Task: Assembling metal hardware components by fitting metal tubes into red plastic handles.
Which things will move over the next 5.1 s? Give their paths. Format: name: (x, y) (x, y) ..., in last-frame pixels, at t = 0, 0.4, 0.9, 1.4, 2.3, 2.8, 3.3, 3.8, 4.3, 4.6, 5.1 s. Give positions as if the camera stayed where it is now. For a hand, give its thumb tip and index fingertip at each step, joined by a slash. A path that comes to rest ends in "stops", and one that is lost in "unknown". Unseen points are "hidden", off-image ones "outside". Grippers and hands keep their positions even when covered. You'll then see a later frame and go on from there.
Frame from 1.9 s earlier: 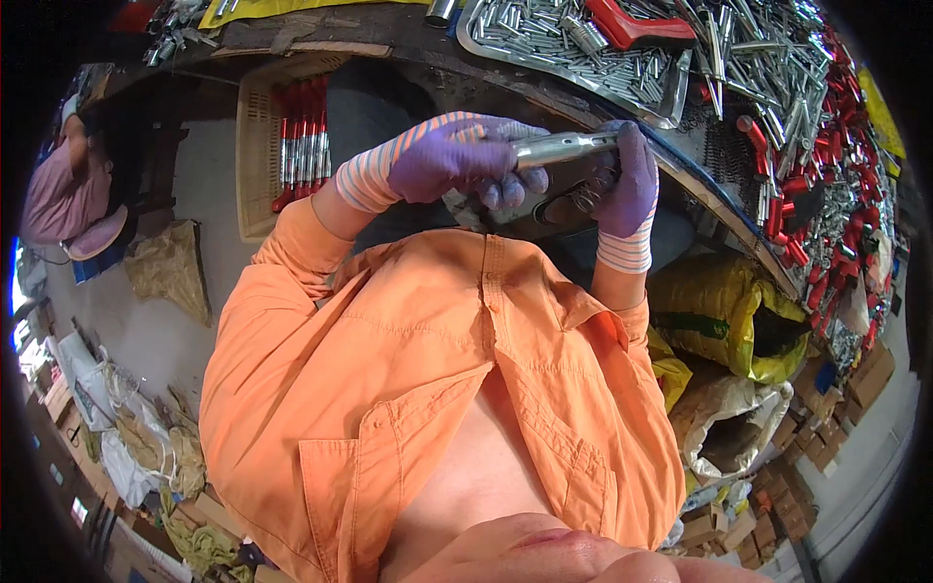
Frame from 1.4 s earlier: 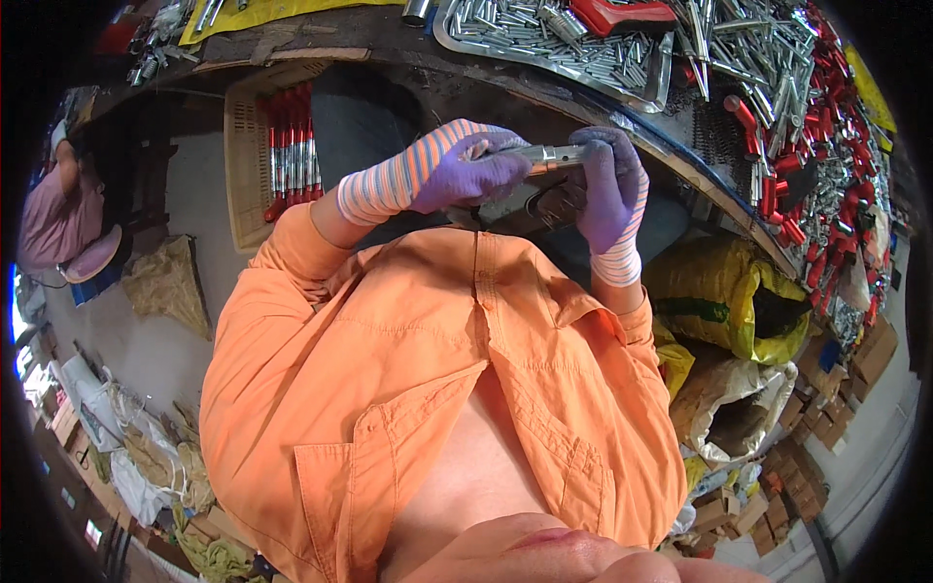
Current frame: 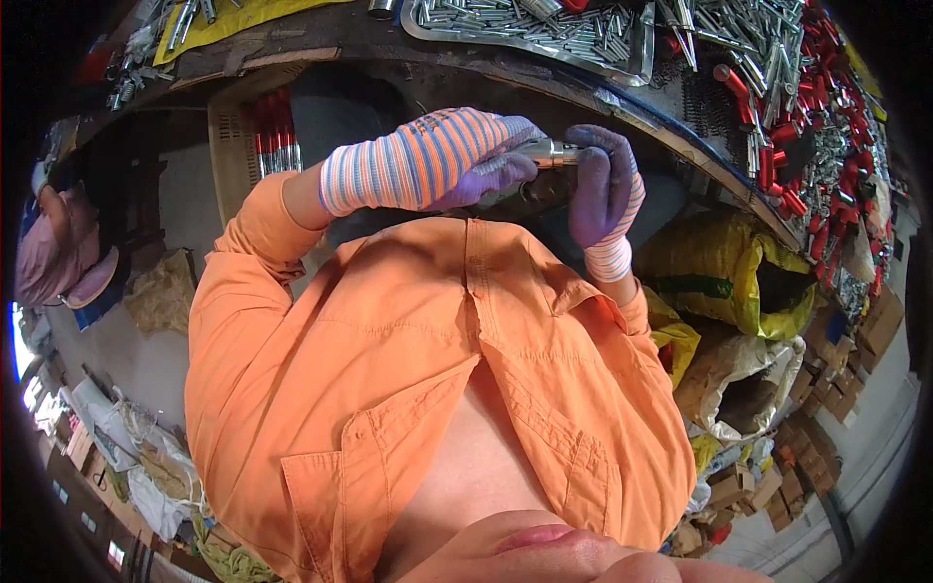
slotted steel inner rod: (569, 153) (586, 167) (595, 149) (559, 176) (628, 123) (387, 4) (434, 36) (472, 68) (554, 50) (520, 36) (454, 151)
short steel sleeve: (534, 153) (510, 161) (514, 143) (530, 180) (487, 123) outside (374, 14) hidden hidden hidden hidden
short steel sleeve: hidden hidden hidden hidden hidden hidden hidden hidden outside (428, 34) (426, 86)
left hand: (532, 174)/(527, 157) (523, 184)/(525, 166) (515, 165)/(529, 126) (537, 198)/(528, 200) (464, 136)/(479, 139) outside (385, 37)/(398, 15) outside outside (426, 59)/(449, 19) (434, 96)/(448, 70)
right hand: (585, 147)/(570, 133) (629, 165)/(618, 148) (633, 152)/(622, 133) (569, 166)/(555, 158) (615, 135)/(612, 120) (385, 23)/(380, 13) (397, 95)/(386, 88) (541, 84)/(529, 73) (628, 60)/(617, 55) (584, 44)/(575, 34) (476, 156)/(465, 144)

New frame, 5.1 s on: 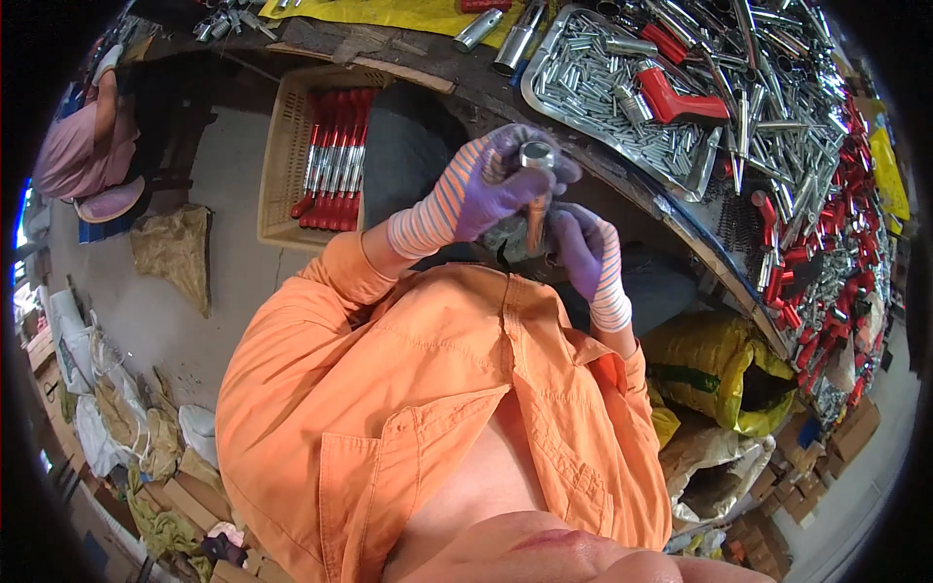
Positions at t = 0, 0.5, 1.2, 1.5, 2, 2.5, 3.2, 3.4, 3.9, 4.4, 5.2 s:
slotted steel inner rod: (535, 222) (520, 194) (548, 144) (560, 170) (593, 233) (612, 229) (575, 198) (582, 112) (587, 68) (593, 71) (594, 174)
chrome outer tube: hidden hidden hidden hidden hidden hidden hidden hidden hidden (769, 186) (693, 207)
left hand: (545, 174)/(556, 151) (486, 145)/(475, 133) (430, 23)/outside (536, 190)/(549, 159) (566, 234)/(564, 239) (603, 242)/(595, 243) (559, 216)/(572, 192) (579, 131)/(588, 109) (586, 82)/(583, 57) (583, 84)/(580, 63) (573, 192)/(570, 172)
right hand: (547, 229)/(539, 214) (566, 218)/(557, 207) (592, 166)/(585, 156) (586, 167)/(577, 172) (659, 223)/(652, 211) (627, 233)/(620, 213) (654, 100)/(679, 82) (697, 77)/(707, 68) (651, 12)/(663, 13) (803, 205)/(806, 196) (702, 245)/(712, 223)

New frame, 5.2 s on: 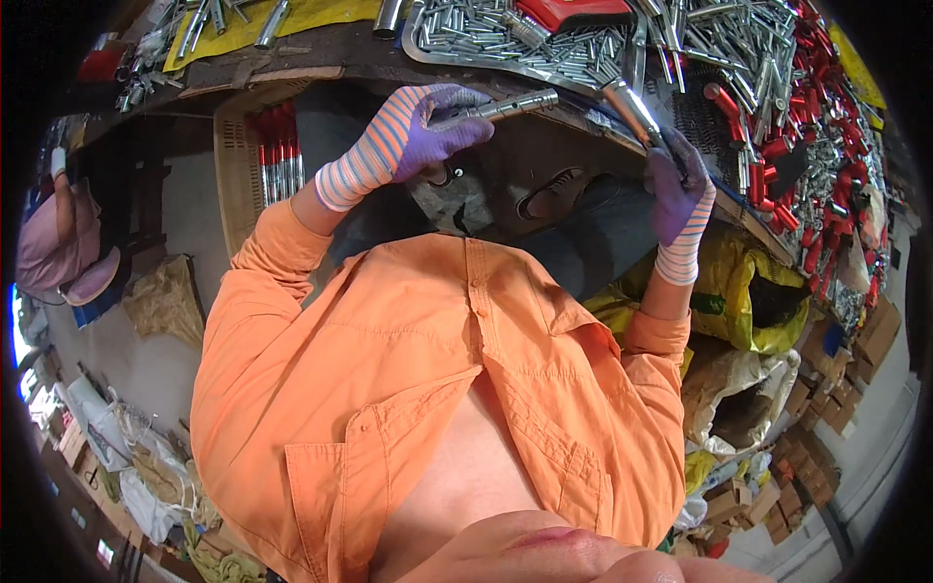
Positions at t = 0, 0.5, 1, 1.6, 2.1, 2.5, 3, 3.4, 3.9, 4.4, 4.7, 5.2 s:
slotted steel inner rod: (506, 108) (474, 163) hidden hidden hidden hidden hidden hidden hidden hidden hidden hidden
chrome outer tube: (636, 117) (530, 162) (500, 194) (441, 110) (422, 78) (454, 88) (493, 100) (518, 97) (474, 66) (450, 59) (516, 53) (492, 157)
red cylindrical sleeve: hidden hidden hidden hidden hidden hidden hidden hidden hidden (570, 26) (577, 74) (543, 148)
left hand: (485, 132)/(483, 114) (508, 191)/(507, 132) (504, 227)/(506, 188) (435, 137)/(431, 124) (421, 100)/(415, 89) (459, 116)/(441, 97) (478, 136)/(466, 95) (499, 137)/(489, 89) (464, 124)/(468, 115) (468, 81)/(467, 90) (548, 90)/(548, 91) (515, 183)/(515, 168)
right hand: (656, 154)/(663, 130) (576, 130)/(560, 142) (539, 146)/(524, 164) (554, 53)/(544, 34) (529, 13)/outside (487, 81)/(487, 62) (505, 109)/(517, 103) (527, 109)/(538, 106) (562, 27)/(551, 3) (590, 53)/(579, 47) (582, 82)/(606, 48) (519, 153)/(533, 138)

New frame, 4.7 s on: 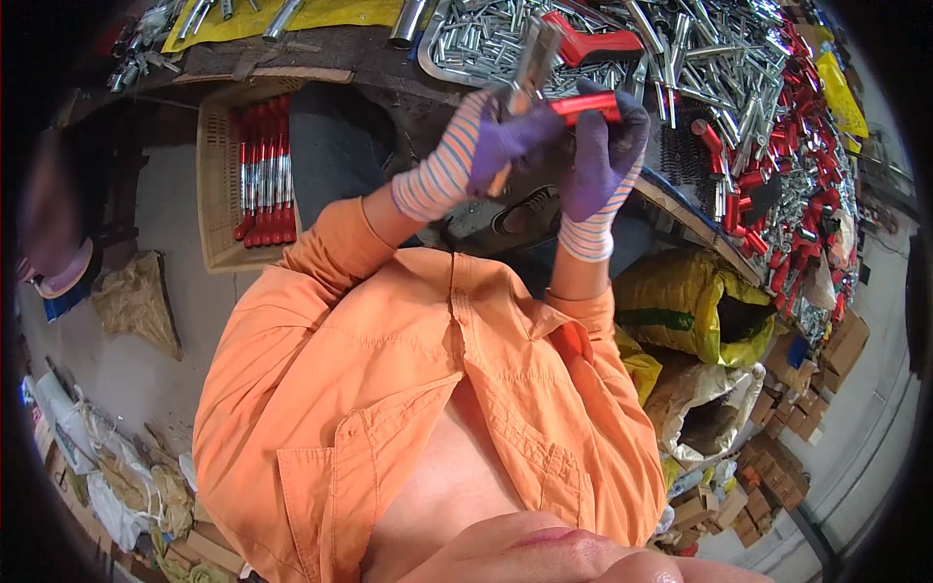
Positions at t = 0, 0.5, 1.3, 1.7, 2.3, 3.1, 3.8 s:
chrome outer tube: (528, 80) (491, 179) (498, 176) (461, 170) (412, 182) (442, 186) (399, 254)
red cylindrical sleeve: (583, 106) (543, 175) (539, 171) (501, 159) (466, 163) (489, 160) (486, 246)
red pistol-grip handle: (586, 42) (586, 42) (586, 42) (586, 42) (614, 152) (588, 184) (566, 244)
left hand: (555, 121)/(553, 120) (513, 206)/(511, 191) (520, 191)/(510, 166) (488, 180)/(479, 154) (430, 195)/(430, 189) (463, 199)/(459, 174) (445, 246)/(441, 270)
right hand: (587, 115)/(613, 84) (522, 180)/(535, 165) (635, 174)/(634, 165) (550, 141)/(544, 129) (622, 162)/(605, 133) (556, 183)/(570, 162) (552, 269)/(551, 225)

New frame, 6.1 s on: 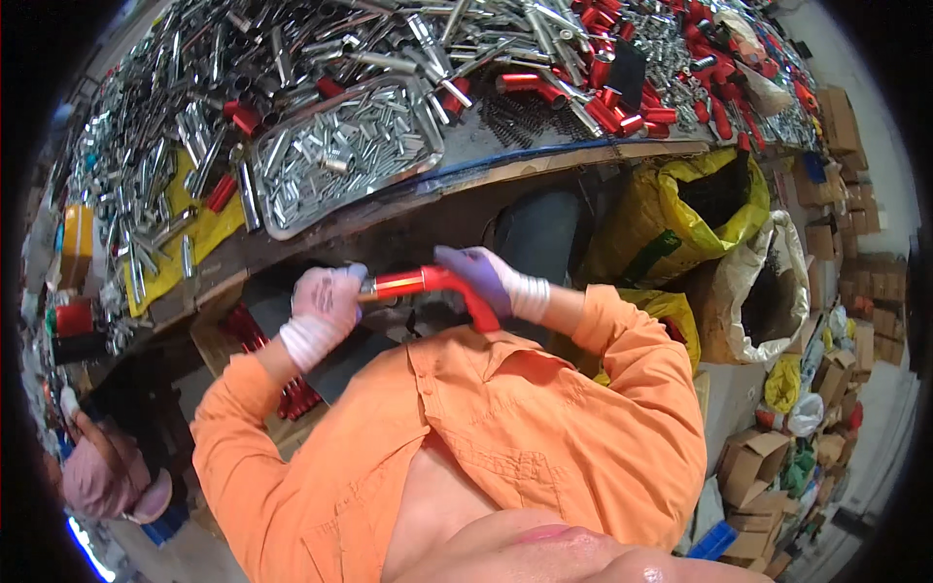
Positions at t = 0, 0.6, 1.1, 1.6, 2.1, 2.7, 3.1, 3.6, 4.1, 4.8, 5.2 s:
chrome outer tube: (362, 289) (354, 234) (349, 185) (357, 204) (420, 179) (409, 250) (401, 265) (394, 280) stops
red cylindrical sleeve: (399, 283) (437, 273) hidden hidden hidden hidden hidden hidden hidden hidden hidden
red pistol-grip handle: (464, 289) (488, 261) (402, 247) (403, 244) (332, 274) (290, 327) (286, 341) (272, 350) (267, 349) (267, 349) (275, 351)
small steel nozzle: hidden hidden hidden hidden hidden (442, 217) (436, 232) (430, 254) stops
left hand: (359, 309)/(363, 289) (409, 302)/(410, 280) (400, 192)/(399, 204) (403, 205)/(397, 215) (423, 202)/(419, 192) (407, 267)/(412, 258) (404, 286)/(401, 259) (394, 299)/(394, 280) (390, 297)/(389, 276) (397, 295)/(394, 285) (394, 294)/(392, 278)
right hand: (435, 278)/(438, 281) (487, 233)/(484, 250) (663, 33)/(669, 32) (666, 42)/(664, 33) (607, 44)/(607, 33) (447, 214)/(438, 200) (440, 243)/(426, 217) (442, 272)/(400, 220) (427, 250)/(408, 214) (431, 233)/(421, 209) (440, 241)/(424, 212)

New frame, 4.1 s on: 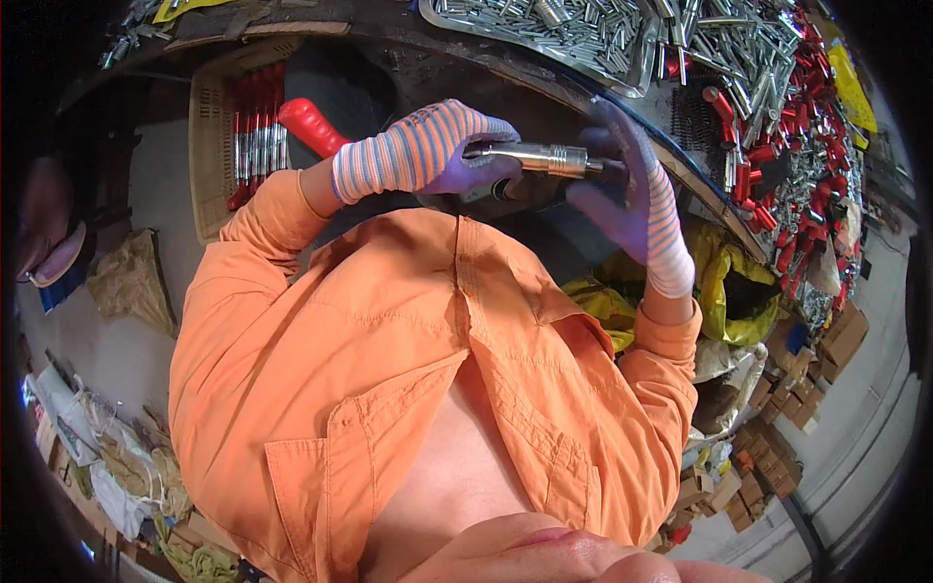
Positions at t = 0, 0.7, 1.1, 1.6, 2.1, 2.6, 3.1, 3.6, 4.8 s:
chrome outer tube: (522, 156) (513, 159) (511, 157) (560, 182) (527, 89) (472, 146) hidden hidden hidden
red pistol-grip handle: (312, 128) (304, 129) (309, 135) (416, 192) (429, 210) (530, 200) (512, 201) hidden hidden
small steel nozzle: (583, 163) (563, 164) (561, 158) (611, 187) (552, 69) hidden hidden hidden hidden
left hand: (510, 172)/(514, 150) (510, 173)/(505, 159) (504, 169)/(506, 151) (560, 191)/(568, 188) (511, 120)/(521, 111) (459, 99)/(475, 104) (495, 168)/(492, 169) (521, 152)/(523, 147) (502, 127)/(499, 127)
right hand: (588, 163)/(594, 119) (589, 149)/(594, 121) (582, 160)/(585, 123) (615, 154)/(604, 93) (533, 139)/(561, 67) (511, 199)/(518, 183) (486, 195)/(500, 181) (498, 175)/(515, 168) (486, 167)/(484, 161)

